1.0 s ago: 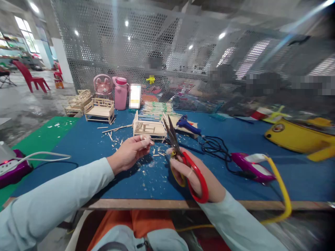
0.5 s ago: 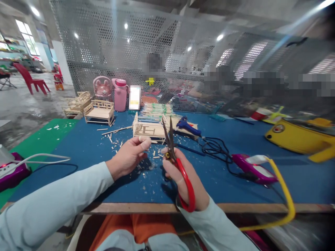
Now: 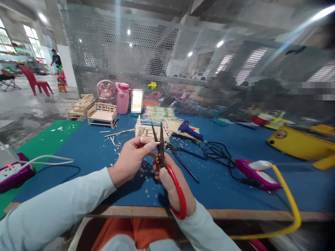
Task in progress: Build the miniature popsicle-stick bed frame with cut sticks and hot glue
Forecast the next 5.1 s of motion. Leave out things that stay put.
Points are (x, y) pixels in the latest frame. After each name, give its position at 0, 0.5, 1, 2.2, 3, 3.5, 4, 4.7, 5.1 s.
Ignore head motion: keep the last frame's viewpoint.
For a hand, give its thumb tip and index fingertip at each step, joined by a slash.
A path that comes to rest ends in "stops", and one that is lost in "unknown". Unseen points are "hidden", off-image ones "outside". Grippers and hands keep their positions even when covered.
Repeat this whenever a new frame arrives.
red and yellow handled scissors: (164, 166) (166, 167) (165, 167) (164, 159) (164, 161) (212, 164) (211, 162) stops
short cut wooden stick: (158, 143) (160, 145) (159, 147) (152, 150) (154, 149) (150, 145) (154, 150) (161, 135) (157, 135)
left hand: (158, 143)/(154, 146) (161, 146)/(155, 148) (161, 148)/(156, 151) (151, 150)/(154, 155) (151, 152)/(151, 160) (152, 148)/(153, 150) (156, 151)/(152, 142) (152, 145)/(150, 137) (140, 136)/(138, 131)
right hand: (157, 166)/(150, 156) (165, 172)/(151, 152) (166, 172)/(150, 154) (165, 164)/(162, 157) (163, 164)/(163, 166) (206, 166)/(213, 170) unknown

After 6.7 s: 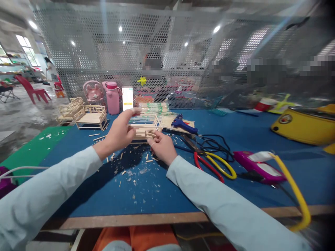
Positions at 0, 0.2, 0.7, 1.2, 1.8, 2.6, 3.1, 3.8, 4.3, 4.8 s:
blue hot glue gun: (183, 125) (183, 125) (183, 125) (183, 125) (183, 125) (183, 125) (181, 122) (185, 121) (173, 128) (168, 129)
short cut wooden stick: (150, 135) (150, 135) hidden hidden hidden (139, 147) (138, 151) (138, 155) stops
left hand: (131, 131)/(143, 115) (129, 151)/(137, 138) (136, 156)/(142, 147) (123, 137)/(125, 133) (131, 147)/(133, 143) (141, 149)/(147, 151) (135, 153)/(142, 152) (135, 155)/(141, 158) stops
right hand: (148, 139)/(146, 133) (148, 138)/(145, 133) (164, 136)/(162, 136) (149, 128)/(145, 130) (150, 130)/(151, 134) (143, 148)/(143, 154) (187, 109)/(182, 111) (180, 124)/(183, 119) (174, 130)/(174, 138) (168, 131)/(172, 140)

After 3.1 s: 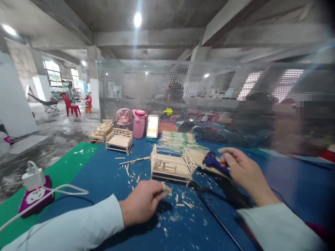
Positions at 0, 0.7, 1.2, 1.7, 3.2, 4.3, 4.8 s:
blue hot glue gun: (215, 163) (217, 162) (207, 170) (201, 170) (205, 170) (231, 156) (213, 165)
short cut wooden stick: (168, 192) (169, 198) (168, 196) (169, 196) (169, 197) (167, 189) (173, 180)
left hand: (164, 194)/(172, 194) (166, 198)/(172, 202) (164, 198)/(170, 198) (164, 199)/(170, 199) (165, 200)/(172, 200) (163, 192)/(168, 188) (173, 183)/(162, 162)
right hand: (225, 153)/(219, 154) (214, 165)/(216, 160) (213, 177)/(211, 185) (205, 177)/(208, 187) (209, 177)/(211, 184) (223, 160)/(226, 153) (187, 176)/(183, 175)

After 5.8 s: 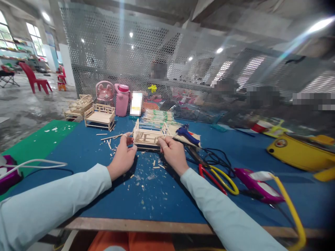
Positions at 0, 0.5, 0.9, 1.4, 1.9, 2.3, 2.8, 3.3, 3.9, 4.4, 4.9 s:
left hand: (135, 145)/(132, 135) (137, 147)/(135, 136) (137, 147)/(136, 136) (137, 147)/(136, 136) (138, 147)/(136, 136) (138, 147)/(136, 136) (138, 148)/(136, 136) (148, 158)/(149, 148) (128, 129)/(124, 124) (122, 126)/(122, 129) (108, 131)/(115, 128)
right hand: (160, 138)/(162, 150) (159, 139)/(158, 147) (158, 139)/(158, 149) (156, 141)/(158, 151) (158, 142)/(158, 151) (160, 143)/(157, 137) (160, 144)/(157, 137) (163, 145)/(161, 146) (165, 143)/(164, 141) (182, 137)/(180, 145) (176, 142)/(182, 156)

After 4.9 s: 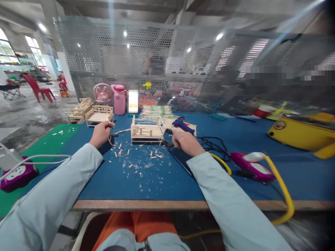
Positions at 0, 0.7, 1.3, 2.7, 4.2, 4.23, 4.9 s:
short cut wooden stick: hidden (159, 143) (148, 133) (145, 142) (149, 133) (149, 133) (146, 148)
left hand: (108, 129)/(115, 126) (124, 130)/(127, 123) (141, 123)/(143, 110) (144, 141)/(144, 134) (141, 123)/(145, 116) (142, 124)/(144, 119) (148, 146)/(146, 152)
right hand: (170, 132)/(176, 145) (159, 145)/(158, 145) (148, 133)/(149, 136) (147, 144)/(146, 148) (149, 134)/(148, 139) (149, 135)/(147, 139) (145, 155)/(145, 152)

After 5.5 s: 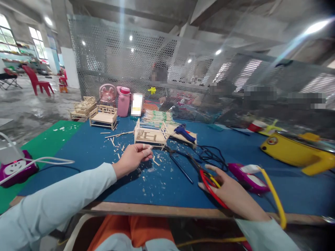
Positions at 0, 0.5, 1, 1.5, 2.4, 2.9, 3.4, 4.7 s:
red and yellow handled scissors: (204, 174) (174, 171) (172, 169) (193, 161) hidden hidden (209, 164) hidden
short cut wooden stick: (151, 148) (155, 150) (156, 153) (156, 153) (153, 130) (151, 132) (152, 131) (155, 135)
left hand: (156, 149)/(151, 150) (156, 153)/(154, 160) (159, 156)/(155, 162) (158, 153)/(152, 162) (142, 129)/(141, 119) (150, 137)/(158, 119) (152, 135)/(159, 120) (153, 139)/(159, 119)
right hand: (201, 179)/(203, 166) (165, 172)/(164, 169) (163, 172)/(164, 176) (194, 164)/(194, 164) (154, 132)/(154, 133) (154, 134)/(152, 135) (153, 134)/(153, 133) (161, 135)/(154, 125)

